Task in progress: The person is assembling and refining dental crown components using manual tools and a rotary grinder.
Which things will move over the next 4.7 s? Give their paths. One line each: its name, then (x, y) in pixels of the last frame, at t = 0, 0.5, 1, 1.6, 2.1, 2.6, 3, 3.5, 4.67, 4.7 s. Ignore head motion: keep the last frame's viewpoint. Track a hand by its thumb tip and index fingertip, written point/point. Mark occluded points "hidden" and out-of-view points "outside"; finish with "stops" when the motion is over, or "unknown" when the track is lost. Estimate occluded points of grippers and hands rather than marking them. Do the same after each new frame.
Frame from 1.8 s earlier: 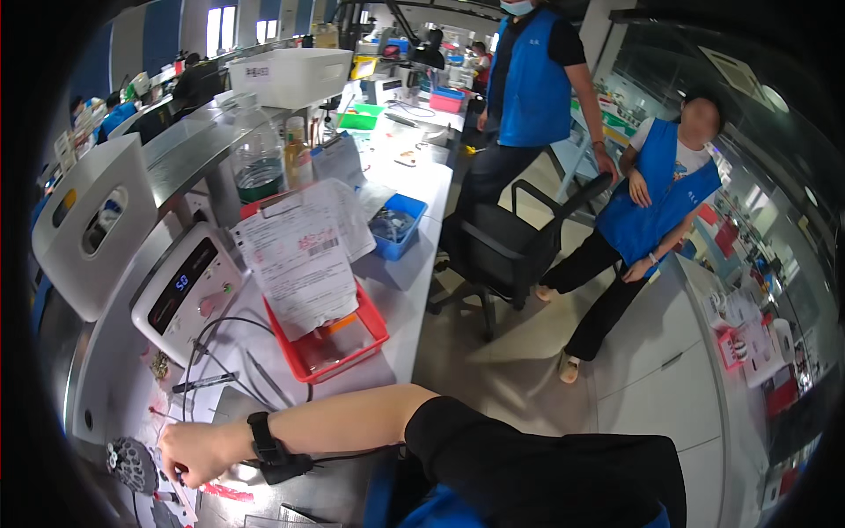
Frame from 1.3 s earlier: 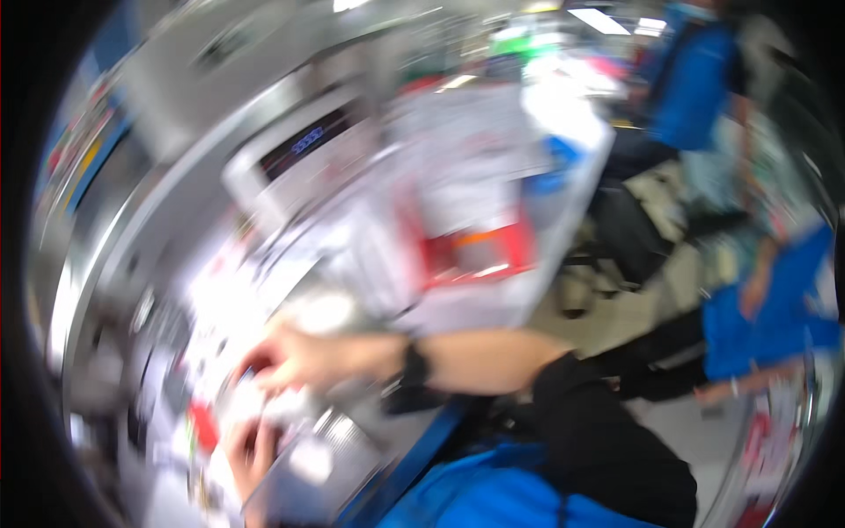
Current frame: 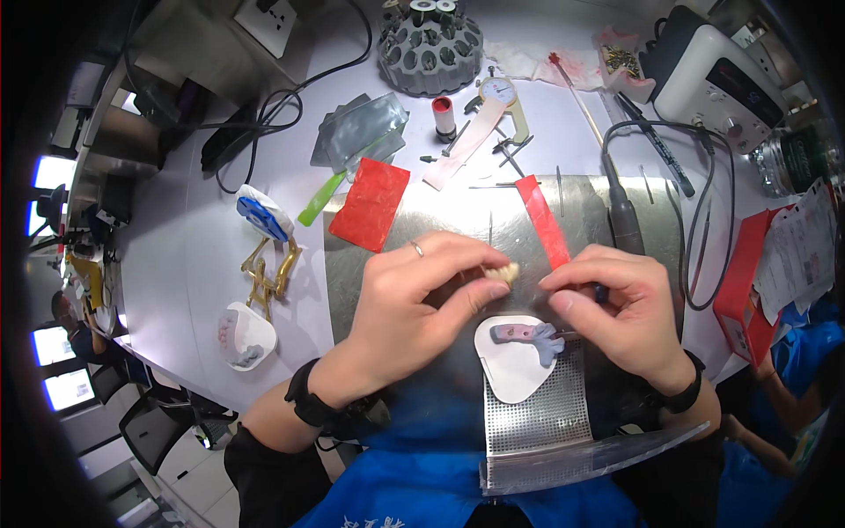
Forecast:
ivory dental bridge: (503, 273) (529, 308) (526, 309) (522, 315) (525, 315) (508, 306) hidden hidden hidden hidden
small blue screwdriver: (601, 293) hidden hidden (605, 300) (568, 316) hidden hidden hidden hidden hidden
left hand: (490, 289)/(496, 264) (526, 322)/(529, 279) (519, 321)/(523, 302) (515, 325)/(531, 301) (526, 327)/(537, 301) (512, 316)/(517, 295) (461, 276)/(466, 258) (463, 273)/(474, 260) (530, 273)/(527, 258) (550, 277)/(547, 263)
right hand: (558, 304)/(550, 286) (546, 314)/(541, 300) (546, 320)/(544, 310) (594, 320)/(600, 287) (567, 335)/(573, 301) (546, 314)/(550, 291) (521, 288)/(521, 270) (512, 280)/(512, 256) (501, 301)/(488, 239) (503, 291)/(491, 229)

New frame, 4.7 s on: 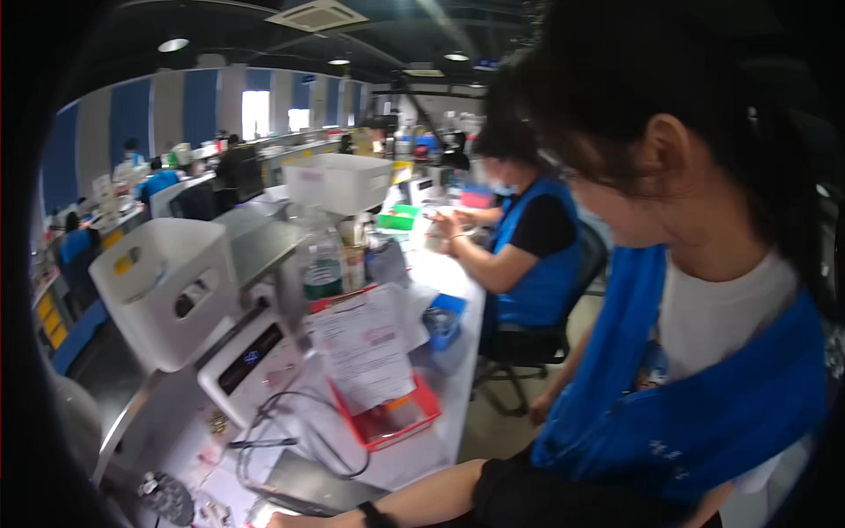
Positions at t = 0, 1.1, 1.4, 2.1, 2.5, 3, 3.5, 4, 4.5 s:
left hand: outside (317, 475)/(317, 467) (318, 448)/(318, 440) (264, 468)/(264, 461) outside outside outside outside outside
right hand: outside outside (278, 515)/(270, 512) (273, 489)/(268, 490) outside outside outside outside outside

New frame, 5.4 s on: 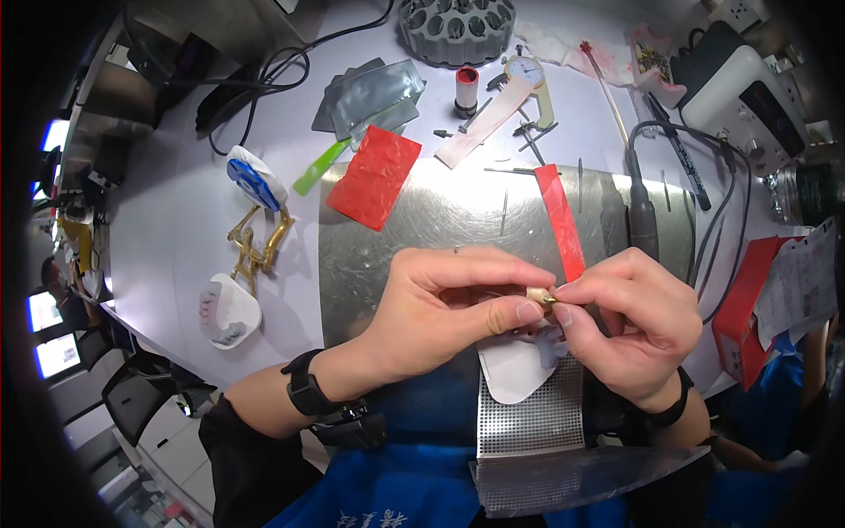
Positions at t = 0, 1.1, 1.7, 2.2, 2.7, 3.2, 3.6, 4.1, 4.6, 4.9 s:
ivory dental bridge: (539, 296) (535, 302) (492, 273) (461, 251) stops
small blue screwdriver: hidden hidden (628, 263) (562, 308) (563, 310) (578, 334) (564, 326) (541, 308) (534, 312) (531, 308)
gray dental model on white base: (519, 364) (519, 364) (519, 364) (519, 362) (518, 361) (528, 387) (518, 395) (530, 374) stops
tiny silvery metal abutment: (549, 301) (548, 306) (532, 295) stops
left hand: (525, 314)/(541, 281) (517, 313)/(530, 283) (482, 304)/(499, 269) (510, 349)/(519, 321) (508, 345)/(513, 318) (522, 364)/(528, 336) (510, 367)/(534, 338) (516, 356)/(511, 329) (497, 353)/(493, 327) (499, 353)/(495, 324)
right hand: (566, 305)/(564, 287) (559, 311)/(560, 290) (600, 276)/(585, 247) (560, 313)/(548, 288) (538, 322)/(536, 298) (551, 341)/(549, 333) (544, 348)/(541, 333) (533, 335)/(515, 303) (529, 336)/(498, 300) (525, 331)/(495, 299)

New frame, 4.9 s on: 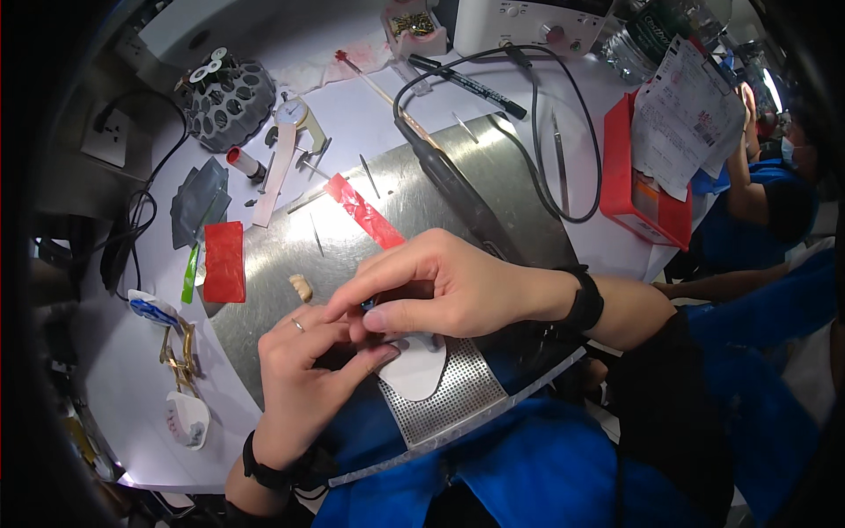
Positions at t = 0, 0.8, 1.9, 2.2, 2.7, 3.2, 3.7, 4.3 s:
ivory dental bridge: (301, 286) (301, 286) (301, 286) (301, 286) (301, 286) hidden hidden (315, 298)
small blue screwdriver: (368, 306) (378, 312) (413, 290) (413, 315) (415, 252) (385, 272) hidden hidden
gray dental model on white base: (413, 363) (409, 369) (394, 362) (386, 378) (373, 373) stops
pink silicone gum piece: (359, 335) (359, 335) (359, 335) (368, 341) (268, 249) (257, 238) stops
tiny gold abutment: hidden hidden (384, 323) (381, 311) (376, 293) (357, 307) hidden hidden
left hand: (389, 355)/(368, 333) (398, 357)/(375, 331) (396, 352)/(376, 333) (385, 346)/(374, 332) (281, 285)/(271, 268) (364, 322)/(359, 305) (344, 307)/(340, 290) (319, 304)/(308, 284)
right hand: (376, 327)/(332, 315) (392, 323)/(349, 308) (412, 312)/(358, 285) (416, 329)/(357, 314) (406, 290)/(365, 235) (385, 290)/(345, 245) (361, 314)/(334, 288) (387, 273)/(367, 259)

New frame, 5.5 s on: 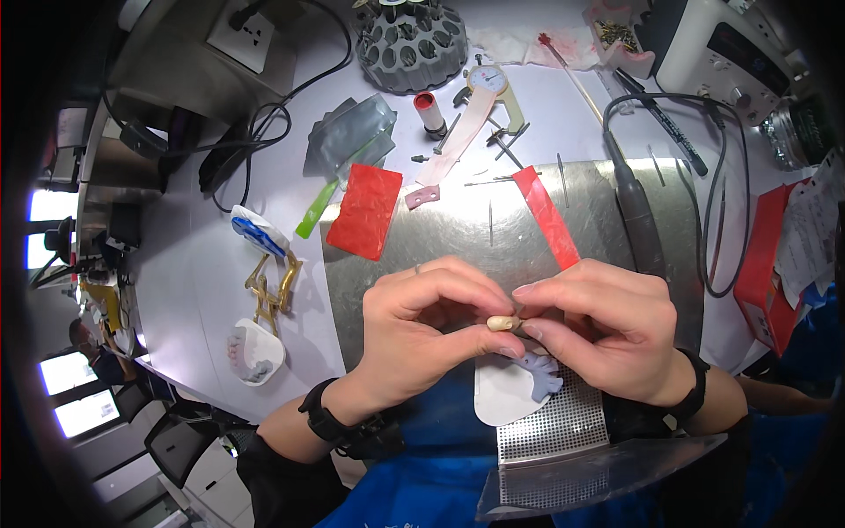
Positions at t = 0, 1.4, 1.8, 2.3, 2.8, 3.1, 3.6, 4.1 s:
ivory dental bridge: (502, 322) (514, 337) (515, 333) (468, 272) (481, 278) (478, 276) stops
small blue screwdriver: hidden (597, 319) (600, 319) hidden hidden hidden (598, 217) (598, 217)
tiny gold abutment: (519, 322) hidden (539, 339) (503, 324) stops
left hand: (515, 344)/(506, 310) (515, 353)/(510, 353) (514, 343)/(501, 341) (473, 287)/(474, 253) (482, 293)/(481, 269) (483, 300)/(482, 272) (519, 425)/(526, 349) (474, 413)/(503, 358)
right hand: (535, 328)/(523, 294) (543, 338)/(533, 287) (553, 339)/(536, 295) (577, 281)/(558, 245) (608, 239)/(585, 225) (611, 233)/(600, 217) (613, 269)/(619, 251) (570, 284)/(565, 275)

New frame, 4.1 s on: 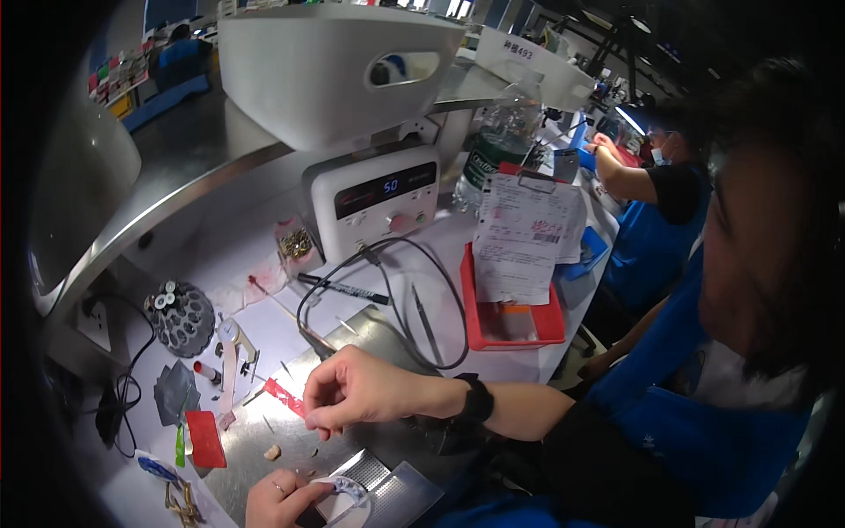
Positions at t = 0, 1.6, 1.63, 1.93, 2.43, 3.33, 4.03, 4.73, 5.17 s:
gray dental model on white base: (343, 503) (344, 497) (344, 497) (341, 506) (334, 500) (331, 502) (335, 501) (350, 496) (361, 510)
narrow red articulating paper strip: (287, 399) (308, 393) (304, 394) (286, 391) (307, 364) (290, 365) stops
left hand: outside/(329, 491) (356, 519)/(342, 488) (354, 520)/(340, 490) (332, 512)/(328, 480) (359, 518)/(345, 484) (360, 527)/(338, 493) (363, 526)/(344, 488) (383, 521)/(336, 471) (350, 511)/(336, 478)
right hand: (317, 431)/(315, 427) (339, 417)/(335, 413) (338, 418)/(334, 414) (320, 427)/(321, 422) (331, 383)/(327, 380) (340, 462)/(333, 452) (333, 392)/(313, 390) (345, 349)/(332, 345) (399, 295)/(381, 291)

